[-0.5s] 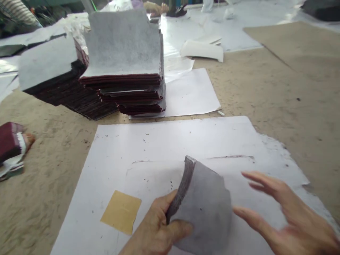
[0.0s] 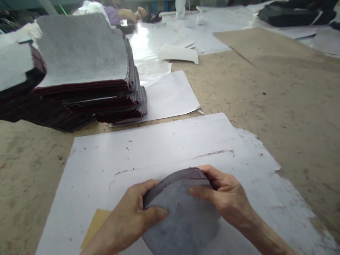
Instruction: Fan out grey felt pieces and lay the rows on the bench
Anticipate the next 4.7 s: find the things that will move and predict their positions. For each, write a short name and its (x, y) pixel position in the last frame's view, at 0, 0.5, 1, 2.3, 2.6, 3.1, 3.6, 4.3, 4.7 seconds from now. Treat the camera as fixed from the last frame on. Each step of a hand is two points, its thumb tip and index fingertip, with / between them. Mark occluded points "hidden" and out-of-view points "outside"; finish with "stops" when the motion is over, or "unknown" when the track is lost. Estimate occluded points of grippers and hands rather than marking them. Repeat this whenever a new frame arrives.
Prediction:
stack of grey felt pieces with maroon backing: (181, 211) (184, 204) (182, 200) (184, 204) (184, 212) (187, 247) (193, 234) (196, 235) (190, 245)
left hand: (165, 212)/(171, 190) (166, 195)/(166, 185) (162, 180)/(162, 175) (170, 193)/(166, 183) (170, 200)/(165, 187) (169, 215)/(168, 186) (173, 207)/(170, 189) (182, 223)/(178, 202) (179, 231)/(175, 199)
right hand: (193, 186)/(191, 176) (200, 181)/(191, 173) (193, 186)/(191, 171) (203, 179)/(196, 170) (210, 184)/(201, 173) (205, 224)/(200, 201) (209, 214)/(206, 195) (215, 224)/(205, 192) (210, 230)/(208, 206)

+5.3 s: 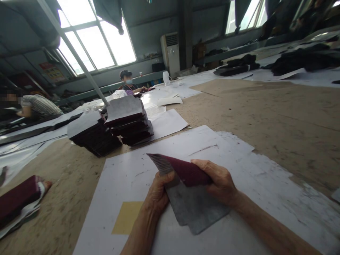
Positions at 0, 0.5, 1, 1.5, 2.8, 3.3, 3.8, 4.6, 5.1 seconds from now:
stack of grey felt pieces with maroon backing: (191, 193) (194, 195) (191, 189) (185, 182) (193, 194) (193, 196) (190, 194) (195, 197) (196, 194)
left hand: (177, 175)/(177, 170) (179, 178)/(177, 172) (177, 178)/(178, 170) (179, 177)/(181, 168) (177, 178)/(175, 172) (178, 181)/(175, 172) (176, 175)/(175, 171) (179, 179)/(173, 171) (191, 189)/(180, 169)
right hand: (197, 175)/(192, 163) (198, 173)/(192, 163) (197, 176)/(192, 164) (199, 173)/(193, 163) (196, 175)/(192, 171) (195, 174)/(194, 169) (194, 173)/(194, 168) (194, 173)/(196, 164) (189, 178)/(190, 160)

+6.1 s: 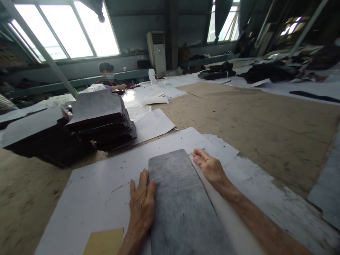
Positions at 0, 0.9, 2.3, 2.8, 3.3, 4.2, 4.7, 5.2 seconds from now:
stack of grey felt pieces with maroon backing: (182, 205) (182, 204) (182, 201) (183, 210) (180, 219) (181, 225) (181, 222) (181, 227)
left hand: (151, 180)/(147, 170) (155, 184)/(150, 170) stops
right hand: (195, 156)/(192, 149) (190, 160)/(187, 153) (186, 158)/(189, 159) (186, 160)/(189, 162) (187, 226)/(178, 224) outside/(177, 238) outside outside

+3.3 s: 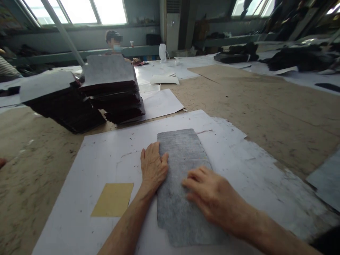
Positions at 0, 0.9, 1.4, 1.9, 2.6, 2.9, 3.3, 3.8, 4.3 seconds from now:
stack of grey felt pieces with maroon backing: (185, 183) (186, 187) (186, 184) (186, 187) (189, 189) (190, 190) (191, 194) (192, 195) (194, 197)
left hand: (164, 154)/(160, 144) (164, 154)/(161, 144) (164, 154)/(160, 144) (164, 154)/(160, 143) (173, 181)/(179, 176) (171, 207)/(176, 201) (173, 212)/(181, 204) (175, 219)/(183, 207) (179, 225)/(181, 221)
right hand: (193, 186)/(184, 185) (195, 214)/(183, 193) (205, 235)/(195, 242) (209, 222)/(203, 233) (198, 178)/(194, 172) (191, 178)/(194, 169) (197, 187)/(192, 176) (216, 211)/(204, 201) (236, 230)/(223, 227)

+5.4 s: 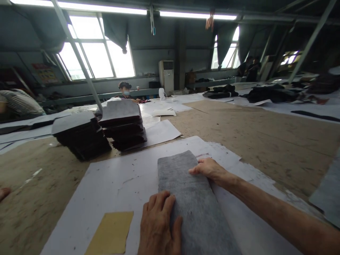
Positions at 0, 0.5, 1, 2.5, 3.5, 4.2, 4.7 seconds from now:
stack of grey felt pieces with maroon backing: (190, 205) (190, 200) (183, 187) (183, 190) (189, 194) (184, 194) (183, 195)
left hand: (174, 217)/(176, 199) (175, 219)/(176, 199) (163, 159)/(160, 160) (169, 160)/(168, 158) (172, 159)/(172, 159) (162, 161)/(161, 160) (164, 163)/(163, 162)
right hand: (188, 168)/(194, 169) (185, 169)/(185, 164) (188, 164)/(187, 158) (188, 155)/(188, 153) (189, 161)/(187, 158) (186, 168)/(186, 153) (174, 202)/(164, 179)

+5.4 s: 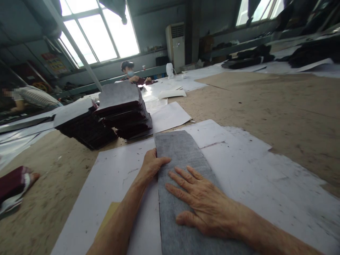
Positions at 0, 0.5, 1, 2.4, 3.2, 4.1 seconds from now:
stack of grey felt pieces with maroon backing: (190, 193) (191, 194) (189, 196) (182, 178) (183, 169) (184, 177)
left hand: (171, 159)/(169, 153) (170, 160)/(169, 153) (169, 160)/(167, 152) (163, 148)/(165, 144) (166, 143)/(166, 139) (168, 152)/(165, 144)
right hand: (177, 223)/(167, 188) (177, 224)/(166, 190) (174, 232)/(160, 200) (188, 151)/(188, 142) (188, 142)/(188, 141) (193, 144)/(191, 141)

